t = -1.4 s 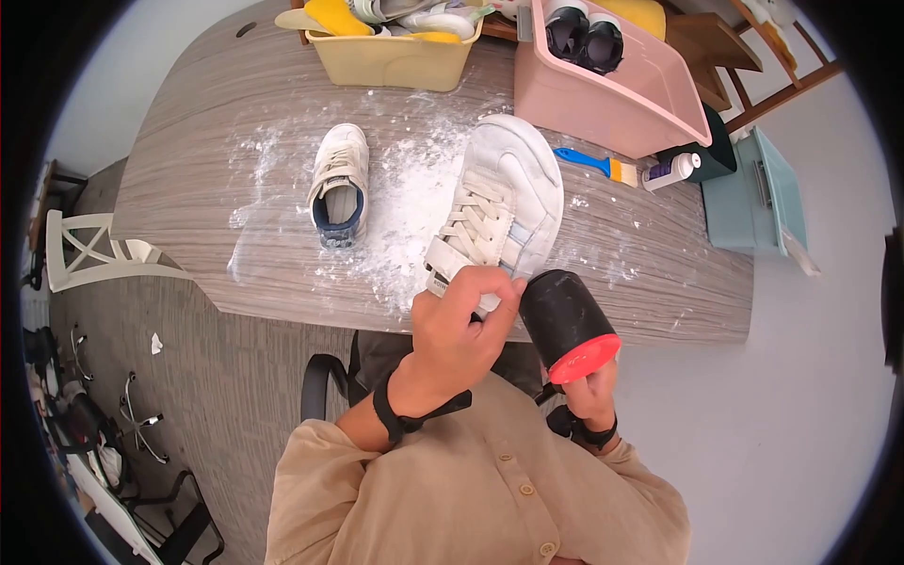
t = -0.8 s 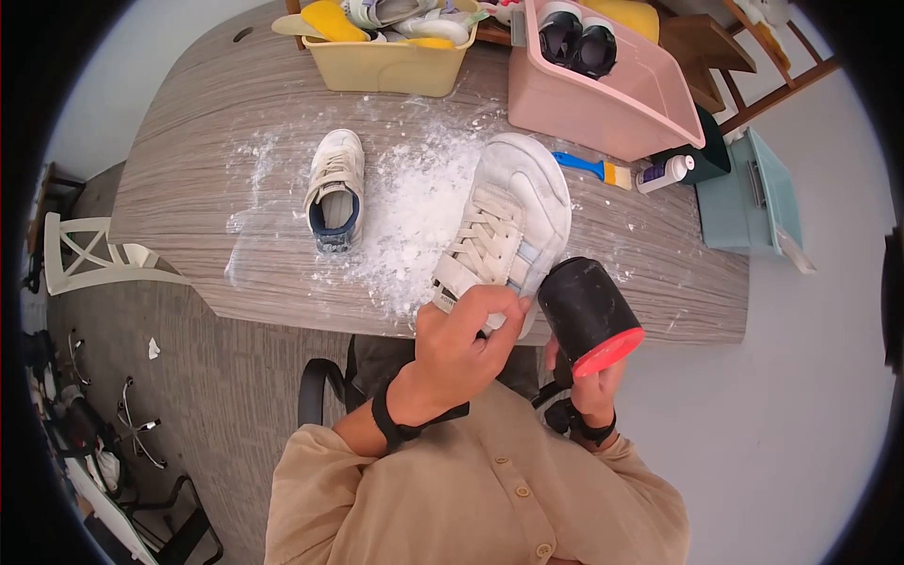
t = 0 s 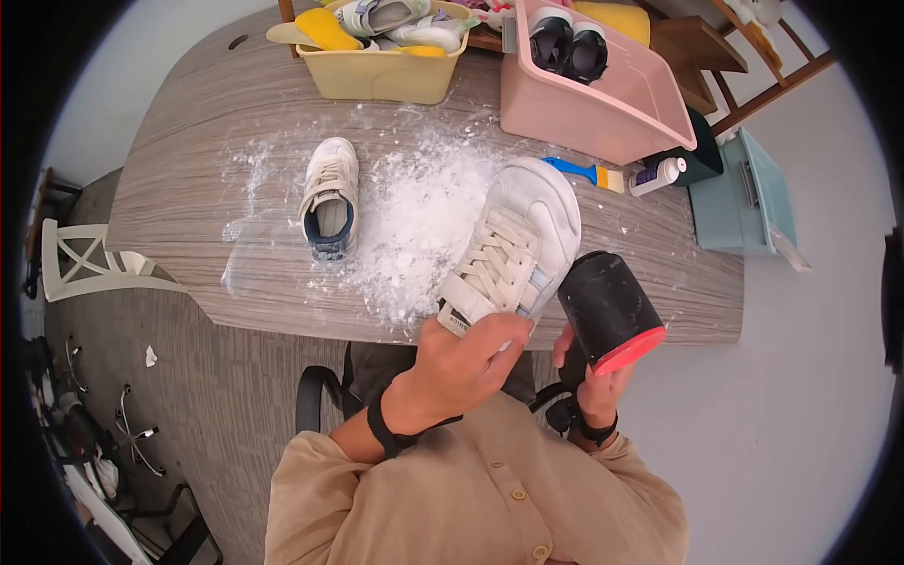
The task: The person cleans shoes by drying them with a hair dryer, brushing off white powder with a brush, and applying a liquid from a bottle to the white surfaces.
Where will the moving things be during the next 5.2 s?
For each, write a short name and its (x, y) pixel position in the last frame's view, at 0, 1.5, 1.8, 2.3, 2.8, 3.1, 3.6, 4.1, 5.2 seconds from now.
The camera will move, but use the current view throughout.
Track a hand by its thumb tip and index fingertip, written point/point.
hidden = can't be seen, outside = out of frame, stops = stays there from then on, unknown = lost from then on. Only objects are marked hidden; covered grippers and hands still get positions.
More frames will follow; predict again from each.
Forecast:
white sneaker with navy heel: (511, 251) (512, 269) (475, 239) (470, 248) (470, 257) (471, 261) (471, 268) (467, 273) (448, 271)
black and red hair dryer: (609, 314) (612, 219) (587, 288) (555, 316) (545, 336) (546, 343) (547, 351) (560, 348) (586, 312)
left hand: (524, 328)/(517, 339) (504, 279)/(491, 234) (464, 250)/(449, 232) (473, 265)/(456, 243) (479, 284)/(464, 258) (482, 287)/(469, 262) (485, 299)/(473, 273) (487, 306)/(477, 283) (477, 310)/(482, 301)
right hand: (592, 360)/(583, 302) (568, 263)/(575, 224) (569, 327)/(565, 305) (534, 349)/(541, 316) (530, 352)/(548, 318) (536, 352)/(552, 325) (534, 364)/(551, 333) (537, 371)/(553, 337) (575, 349)/(567, 313)

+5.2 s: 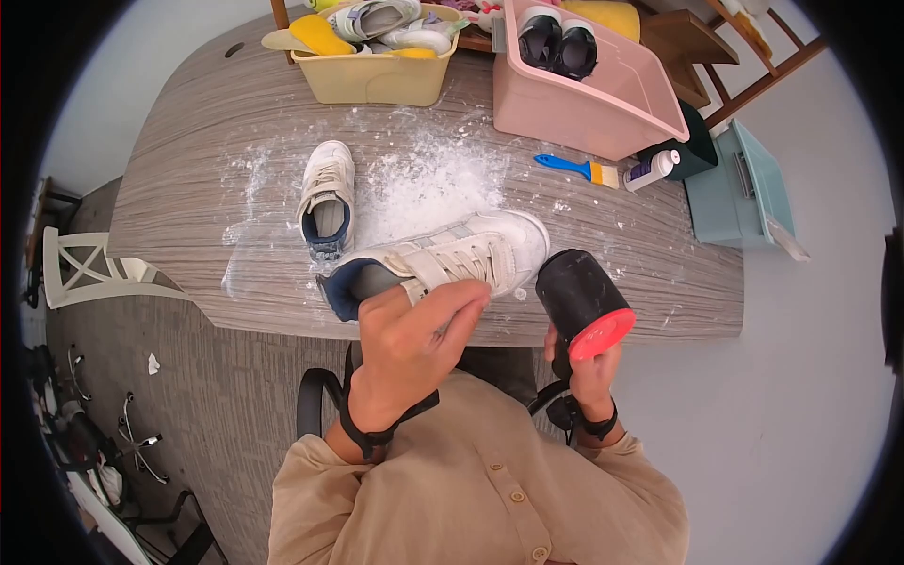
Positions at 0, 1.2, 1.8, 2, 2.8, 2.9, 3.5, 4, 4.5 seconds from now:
white sneaker with navy heel: (441, 263) (498, 298) (465, 257) (457, 258) (442, 255) (443, 255) (435, 259) (437, 266) (477, 273)
black and red hair dryer: (582, 304) (587, 274) (564, 324) (557, 326) (573, 322) (574, 322) (582, 314) (587, 300) (610, 267)
left hand: (470, 302)/(474, 291) (484, 278)/(479, 235) (460, 251)/(440, 229) (458, 256)/(438, 237) (468, 270)/(454, 251) (471, 273)/(458, 255) (477, 290)/(473, 280) (480, 312)/(488, 312) (499, 292)/(487, 254)
right hand: (571, 341)/(563, 306) (538, 333)/(549, 264) (543, 354)/(542, 326) (547, 355)/(541, 328) (566, 350)/(552, 317) (566, 351)/(554, 316) (577, 350)/(560, 307) (587, 336)/(565, 301) (575, 308)/(578, 271)

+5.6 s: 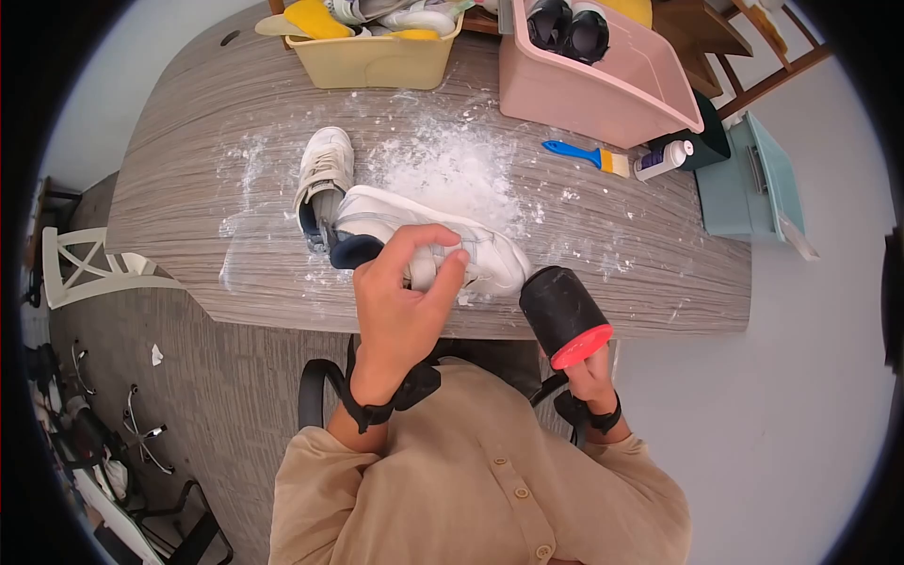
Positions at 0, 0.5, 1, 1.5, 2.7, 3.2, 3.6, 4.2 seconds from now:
white sneaker with navy heel: (431, 240) (424, 243) (418, 241) (422, 251) (461, 250) (433, 233) (432, 224) (432, 232)
black and red hair dryer: (565, 316) (571, 319) (557, 329) (568, 329) (552, 254) (568, 281) (567, 319) (564, 337)
left hand: (455, 254)/(448, 242) (475, 282)/(464, 286) (474, 287)/(463, 298) (469, 315)/(484, 318) (496, 299)/(493, 244) (470, 277)/(454, 226) (475, 281)/(470, 244) (479, 300)/(487, 279)
right hand: (561, 355)/(547, 320) (562, 352)/(555, 343) (552, 359)/(549, 330) (556, 358)/(553, 340) (564, 303)/(530, 281) (579, 316)/(555, 306) (565, 355)/(557, 312) (553, 367)/(548, 342)

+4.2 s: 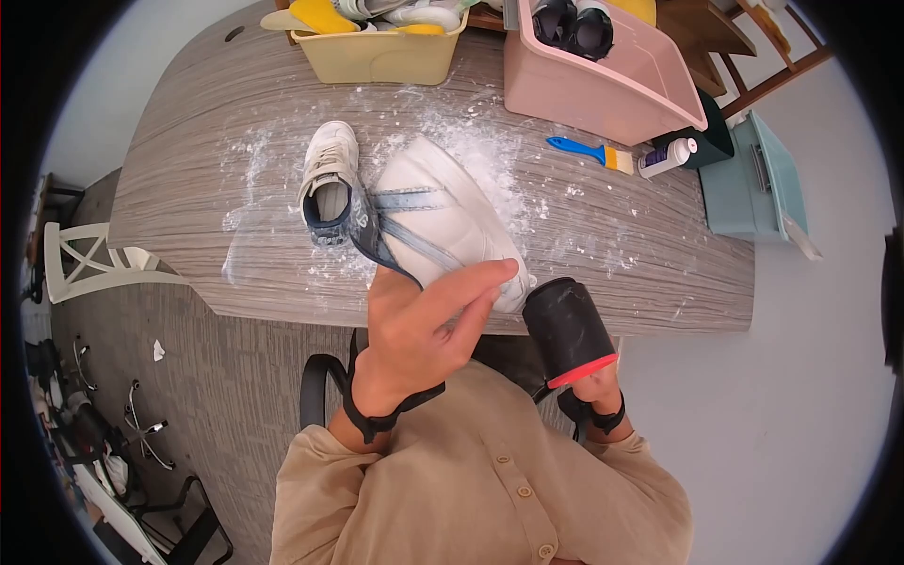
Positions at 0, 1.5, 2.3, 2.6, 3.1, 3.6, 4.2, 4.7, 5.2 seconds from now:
white sneaker with navy heel: (438, 223) (470, 238) (470, 230) (464, 228) (495, 200) (468, 202) (463, 200) (479, 202) (488, 207)
black and red hair dryer: (568, 332) (580, 315) (566, 253) (549, 248) (571, 240) (566, 248) (562, 314) (558, 323) (553, 325)
left hand: (485, 292)/(492, 270) (495, 298)/(497, 225) (507, 270)/(424, 182) (505, 259)/(427, 178) (502, 265)/(409, 195) (507, 259)/(477, 209) (498, 256)/(454, 203) (509, 265)/(461, 210) (514, 270)/(458, 209)
right hand: (557, 362)/(552, 336) (570, 350)/(568, 319) (540, 303)/(539, 268) (528, 298)/(527, 265) (531, 291)/(535, 258) (586, 280)/(541, 262) (565, 344)/(554, 335) (559, 351)/(549, 327) (555, 355)/(549, 326)

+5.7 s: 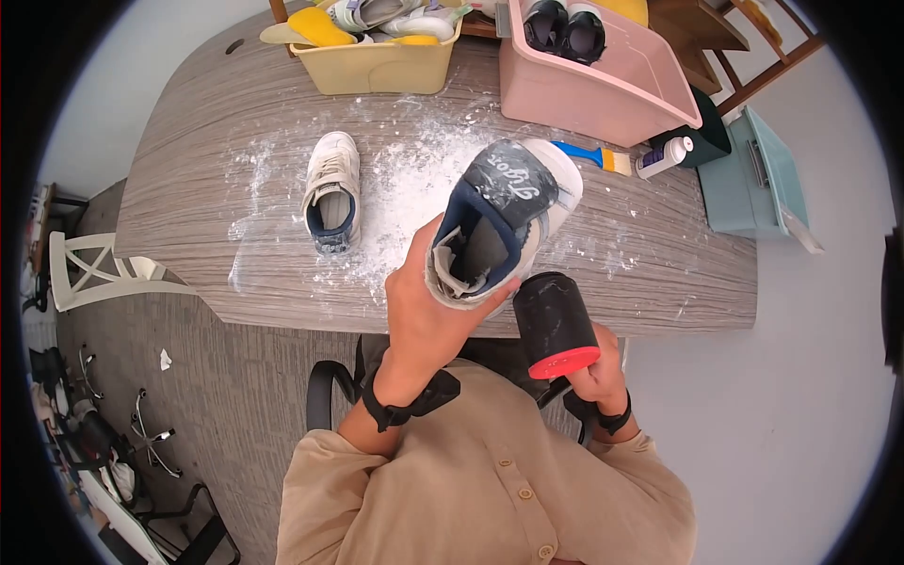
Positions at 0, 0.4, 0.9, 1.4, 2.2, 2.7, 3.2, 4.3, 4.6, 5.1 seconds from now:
white sneaker with navy heel: (500, 223) (517, 238) (515, 238) (512, 234) (518, 240) (523, 244) (526, 253) (528, 261) (525, 261) (524, 271)
black and red hair dryer: (554, 325) (548, 336) (551, 334) (550, 329) (566, 317) (571, 322) (572, 320) (584, 317) (586, 315) (613, 306)
left hand: (513, 282)/(462, 213) (515, 292)/(473, 223) (514, 293)/(473, 226) (508, 292)/(477, 223) (514, 294)/(491, 236) (515, 299)/(499, 238) (515, 304)/(500, 245) (511, 310)/(501, 251) (510, 310)/(497, 254) (505, 315)/(497, 257)
right hand: (556, 355)/(554, 319) (554, 359)/(557, 324) (556, 362)/(560, 324) (553, 359)/(558, 321) (567, 347)/(567, 315) (565, 353)/(565, 317) (567, 350)/(574, 316) (579, 349)/(587, 315) (580, 348)/(589, 314) (604, 346)/(601, 333)

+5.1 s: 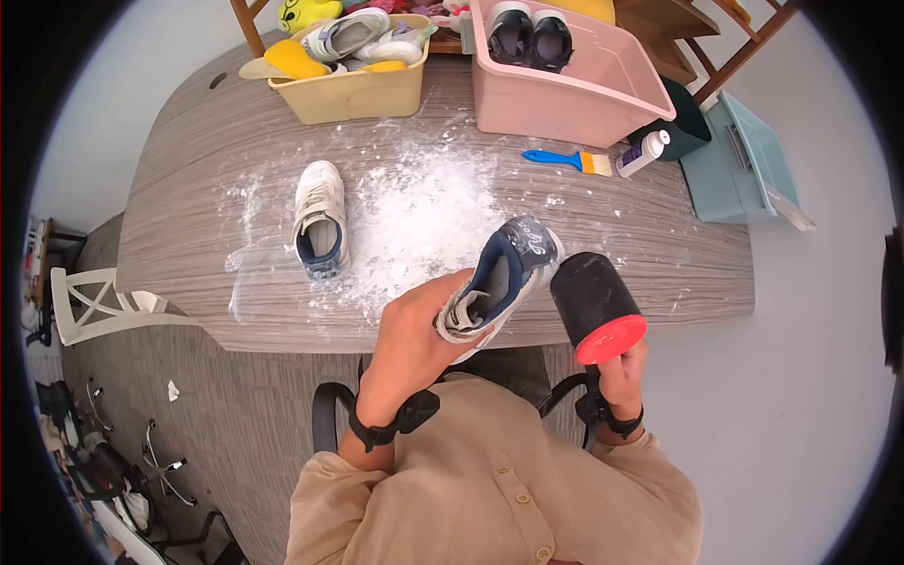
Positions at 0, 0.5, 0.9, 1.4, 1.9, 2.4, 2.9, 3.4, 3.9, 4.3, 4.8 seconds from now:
white sneaker with navy heel: (501, 282) (507, 287) (517, 292) (522, 290) (515, 291) (471, 269) (462, 279) (458, 282) (454, 286) (447, 278) (440, 266)
black and red hair dryer: (596, 308) (620, 275) (597, 244) (608, 253) (592, 269) (524, 339) (519, 349) (522, 358) (539, 355) stops
left hand: (487, 326)/(475, 271) (499, 337)/(479, 278) (517, 347)/(504, 282) (484, 316)/(466, 274) (518, 295)/(514, 290) (473, 281)/(468, 268) (477, 298)/(461, 297) (473, 312)/(457, 310) (485, 325)/(459, 322) (485, 321)/(450, 326) (481, 328)/(439, 332)
right hand: (590, 348)/(586, 336) (640, 311)/(596, 282) (567, 309)/(569, 258) (548, 316)/(570, 261) (538, 326)/(559, 273) (528, 363)/(536, 326) (526, 370)/(534, 331) (528, 376)/(538, 340) (533, 381)/(547, 346) (527, 378)/(536, 342) (527, 381)/(537, 342)

